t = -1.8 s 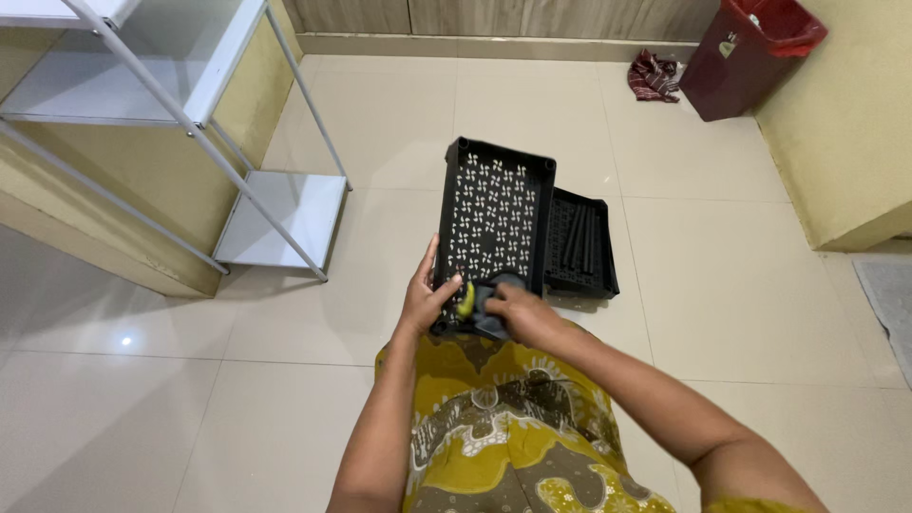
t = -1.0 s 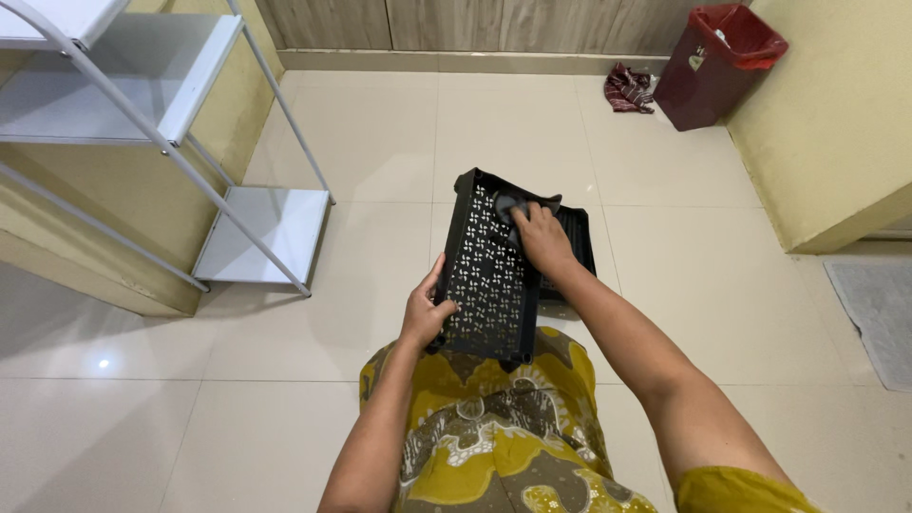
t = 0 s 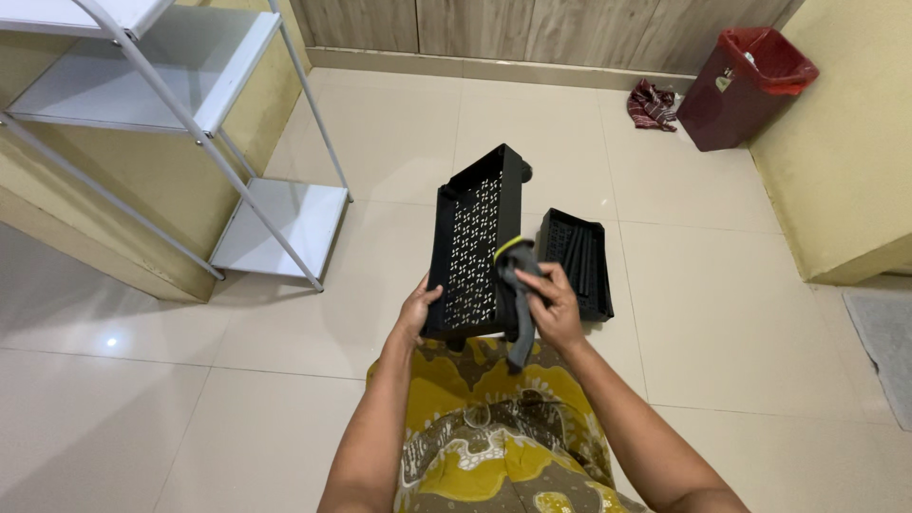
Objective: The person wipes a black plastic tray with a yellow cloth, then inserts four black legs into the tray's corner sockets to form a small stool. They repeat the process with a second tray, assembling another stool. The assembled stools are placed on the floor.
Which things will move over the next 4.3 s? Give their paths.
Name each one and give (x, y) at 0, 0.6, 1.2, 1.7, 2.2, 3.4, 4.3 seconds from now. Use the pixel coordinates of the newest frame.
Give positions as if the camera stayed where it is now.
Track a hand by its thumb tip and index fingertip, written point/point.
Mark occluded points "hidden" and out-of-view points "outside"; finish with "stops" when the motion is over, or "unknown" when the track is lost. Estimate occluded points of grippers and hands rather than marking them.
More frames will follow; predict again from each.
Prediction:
black perforated tray with wheels: (476, 248) (489, 258) (485, 269) (472, 245) (447, 232) (442, 237) (472, 246)
yellow and grey cloth: (519, 289) (540, 233) (526, 256) (525, 246) (485, 253) (529, 217) (548, 181)
left hand: (442, 290)/(441, 266) (448, 293)/(445, 263) (443, 301)/(440, 270) (434, 278)/(420, 252) (444, 268)/(454, 262) (465, 284)/(442, 274) (387, 259)/(399, 257)
right hand: (531, 297)/(517, 279) (539, 208)/(539, 182) (525, 242)/(520, 224) (519, 223)/(520, 204) (479, 289)/(470, 269) (496, 238)/(535, 207) (544, 208)/(549, 203)

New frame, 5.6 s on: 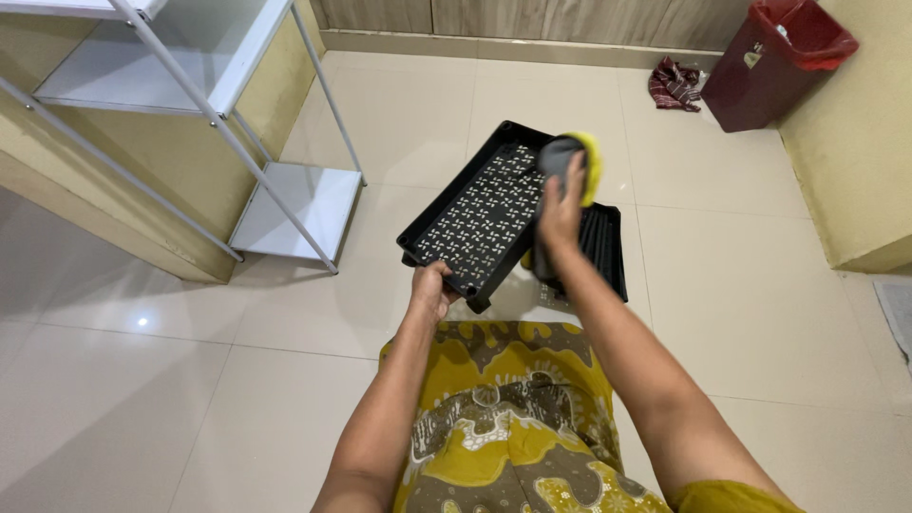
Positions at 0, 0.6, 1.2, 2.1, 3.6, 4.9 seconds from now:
black perforated tray with wheels: (484, 217) (488, 196) (488, 178) (461, 204) (473, 220) (495, 238)
yellow and grey cloth: (567, 174) (494, 262) (529, 221) (542, 236) (563, 243) (491, 290)
left hand: (447, 267)/(452, 258) (453, 264)/(458, 258) (466, 259)/(446, 243) (429, 228)/(426, 223) (450, 244)/(440, 232) (457, 255)/(446, 237)
right hand: (555, 178)/(582, 156) (487, 266)/(506, 232) (540, 212)/(518, 219) (542, 234)/(540, 235) (545, 238)/(546, 240) (481, 323)/(475, 309)

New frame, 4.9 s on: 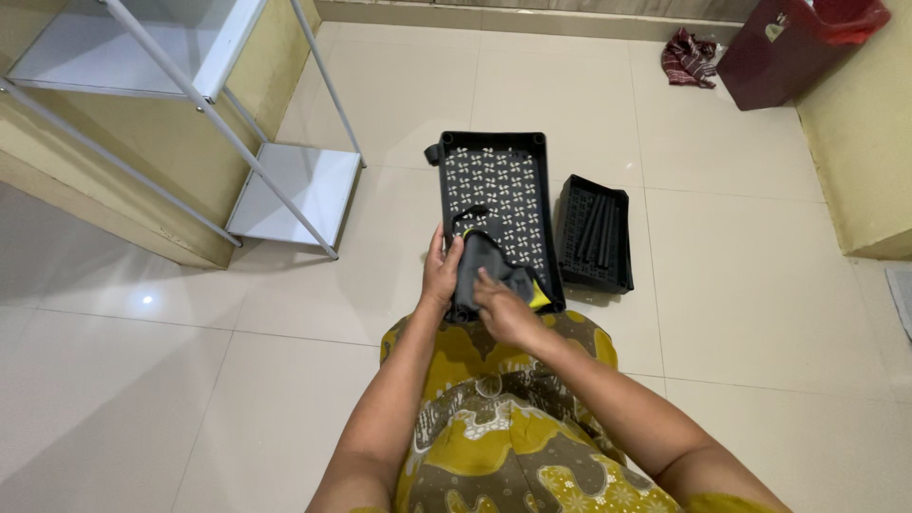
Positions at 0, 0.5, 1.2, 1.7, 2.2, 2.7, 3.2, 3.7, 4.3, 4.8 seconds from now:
black perforated tray with wheels: (499, 221) (518, 244) (485, 226) (471, 254) (467, 254) (457, 236) stops
yellow and grey cloth: (494, 274) (517, 197) (497, 264) (526, 251) (537, 302) (506, 275) (536, 258) (586, 267) (568, 273) (568, 257)
left hand: (459, 238)/(449, 219) (485, 253)/(469, 226) (466, 241)/(444, 228) (444, 254)/(438, 249) (449, 259)/(443, 255) (425, 272)/(425, 262) (424, 262)/(420, 251) (433, 265)/(413, 250) (480, 257)/(464, 241) (510, 246)/(508, 239)
right hand: (483, 308)/(478, 293) (513, 197)/(514, 179) (488, 287)/(500, 288) (536, 231)/(542, 239) (511, 279)/(516, 280) (490, 253)/(501, 261) (548, 239)/(542, 238) (602, 245)/(602, 257) (567, 257)/(583, 263) (572, 234)/(576, 243)

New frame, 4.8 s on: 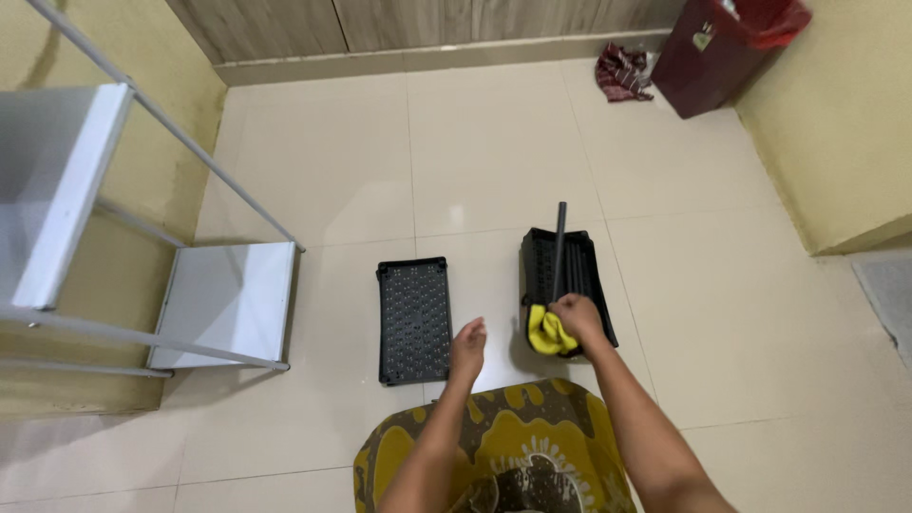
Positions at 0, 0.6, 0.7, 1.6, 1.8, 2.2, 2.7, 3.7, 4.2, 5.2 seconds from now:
yellow and grey cloth: (550, 331) (560, 367) (560, 348) (487, 337) (524, 294) (497, 334) (547, 301) (546, 306) (497, 355) (476, 406)
black tube leg: (559, 256) (459, 309) (440, 327) (526, 320) (531, 365) (533, 325) (533, 370) (531, 366) (528, 335) (435, 356)
left hand: (486, 330)/(482, 318) (485, 352)/(488, 345) (476, 357)/(482, 351) (510, 400)/(494, 377) (518, 412)/(517, 407) (506, 374)/(518, 378) (515, 423)/(507, 408) (507, 399)/(509, 402) (486, 378)/(483, 387) (419, 340)/(433, 329)
right hand: (550, 305)/(556, 312) (581, 320)/(566, 323) (594, 299)/(577, 307) (512, 340)/(511, 326) (553, 289)/(545, 282) (525, 332)/(516, 329) (571, 287)/(557, 281) (577, 295)/(555, 289) (518, 345)/(515, 339) (460, 407)/(462, 378)

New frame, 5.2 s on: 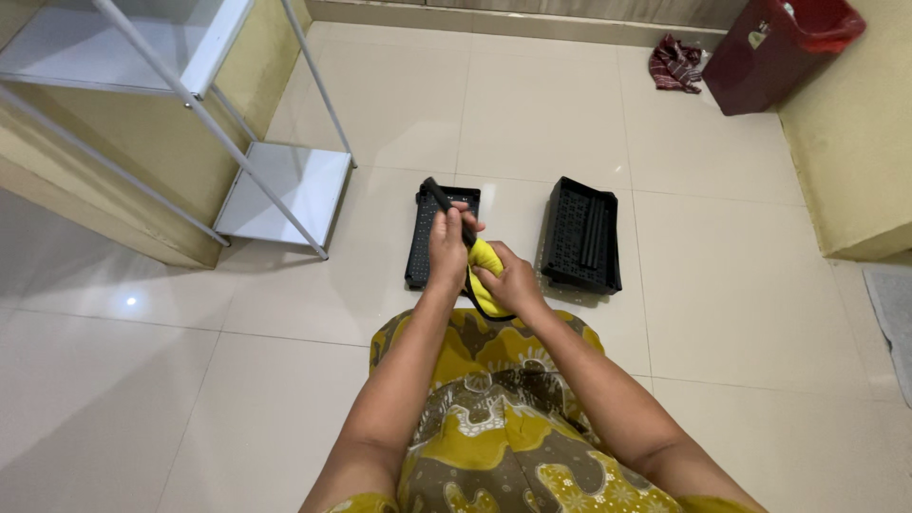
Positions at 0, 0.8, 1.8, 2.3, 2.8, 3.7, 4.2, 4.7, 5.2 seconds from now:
black perforated tray with wheels: (439, 238) (439, 238) (439, 238) (439, 238) (439, 238) (450, 237) (460, 236) (477, 264) (481, 267)
yellow and grey cloth: (487, 279) (485, 290) (562, 262) (559, 253) (574, 247) stops
black tube leg: (462, 225) (443, 229) (394, 241) (403, 252) (456, 256) (440, 271) (446, 254) (430, 249) (418, 241)
left hand: (451, 207)/(464, 204) (397, 203)/(434, 213) (347, 227)/(363, 218) (395, 243)/(390, 227) (456, 256)/(457, 240) (425, 289)/(416, 279) (419, 273)/(402, 266) (419, 272)/(411, 259) (424, 270)/(420, 266)
right hand: (475, 271)/(480, 250) (473, 281)/(476, 266) (569, 259)/(575, 240) (551, 241)/(557, 222) (459, 269)/(456, 252) (439, 270)/(439, 270) (446, 257)/(445, 256) (427, 255)/(425, 248) (415, 245)/(414, 242)

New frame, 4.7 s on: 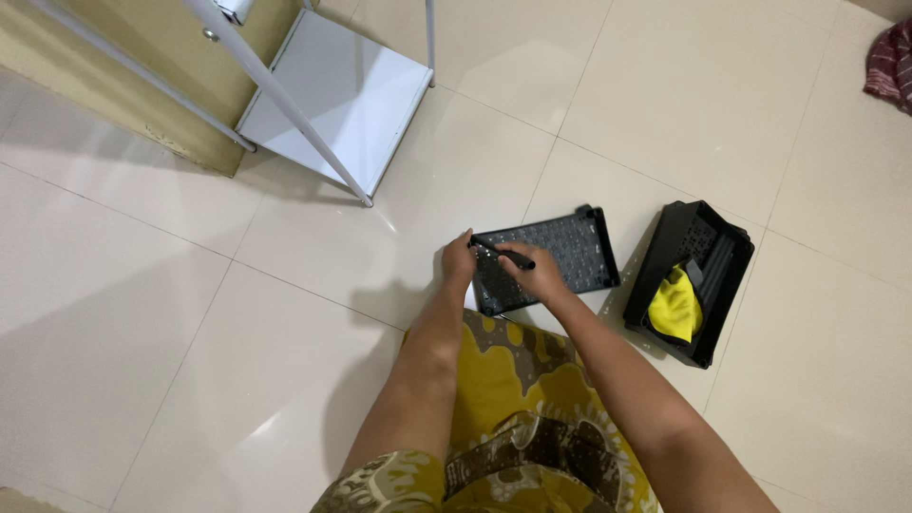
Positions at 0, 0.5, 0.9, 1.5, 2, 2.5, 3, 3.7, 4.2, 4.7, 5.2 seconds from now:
black perforated tray with wheels: (544, 261) (547, 268) (545, 267) (541, 255) (554, 229) (568, 245) (574, 250) (562, 266) (568, 272) (548, 253) (544, 244)
black tube leg: (503, 252) (493, 238) (489, 232) (543, 243) (609, 311) (625, 345) (636, 354) (630, 348) (629, 367) (630, 338) (625, 340)
left hand: (474, 248)/(469, 228) (481, 249)/(477, 241) (472, 237)/(473, 243) (495, 231)/(487, 210) (539, 226)/(530, 182) (557, 249)/(557, 207) (577, 253)/(568, 221) (569, 270)/(560, 240) (561, 275)/(553, 242) (558, 256)/(543, 222) (542, 240)/(522, 212)
right hand: (498, 260)/(497, 246) (488, 245)/(486, 236) (479, 236)/(481, 231) (537, 260)/(527, 240) (622, 333)/(610, 282) (625, 362)/(616, 309) (610, 346)/(622, 302) (613, 343)/(621, 303) (606, 312)/(575, 322) (606, 341)/(624, 339) (610, 358)/(637, 329)

